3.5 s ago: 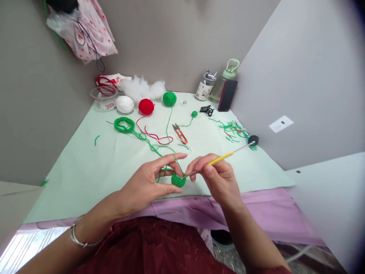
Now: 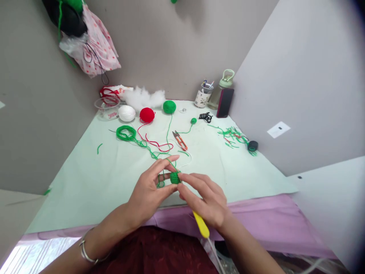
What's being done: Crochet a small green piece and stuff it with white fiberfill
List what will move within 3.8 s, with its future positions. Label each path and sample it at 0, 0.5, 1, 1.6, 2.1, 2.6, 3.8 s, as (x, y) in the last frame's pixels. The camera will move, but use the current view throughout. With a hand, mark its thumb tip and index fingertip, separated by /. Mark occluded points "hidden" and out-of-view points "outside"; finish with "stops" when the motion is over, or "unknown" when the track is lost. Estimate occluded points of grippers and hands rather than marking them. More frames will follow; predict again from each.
small green crochet piece: (175, 178) (183, 185) (177, 183) (183, 185) (178, 181) (179, 157) hidden
yellow-handled crochet hook: (199, 221) (217, 220) (232, 189) (210, 216) (226, 171) (214, 140) (177, 149)
left hand: (184, 182)/(180, 160) (188, 186)/(190, 163) (184, 188)/(182, 159) (184, 183)/(183, 159) (178, 177)/(184, 158) (177, 151)/(184, 136) unknown
right hand: (185, 188)/(175, 189) (192, 192)/(186, 190) (210, 185)/(204, 183) (189, 188)/(185, 186) (210, 170)/(202, 171) (204, 138)/(198, 143) (167, 152)/(161, 150)

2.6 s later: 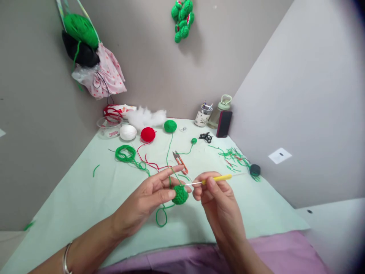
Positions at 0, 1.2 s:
yellow-handled crochet hook: (218, 179) (177, 176)
right hand: (208, 176)/(201, 180) (166, 178)/(161, 176)

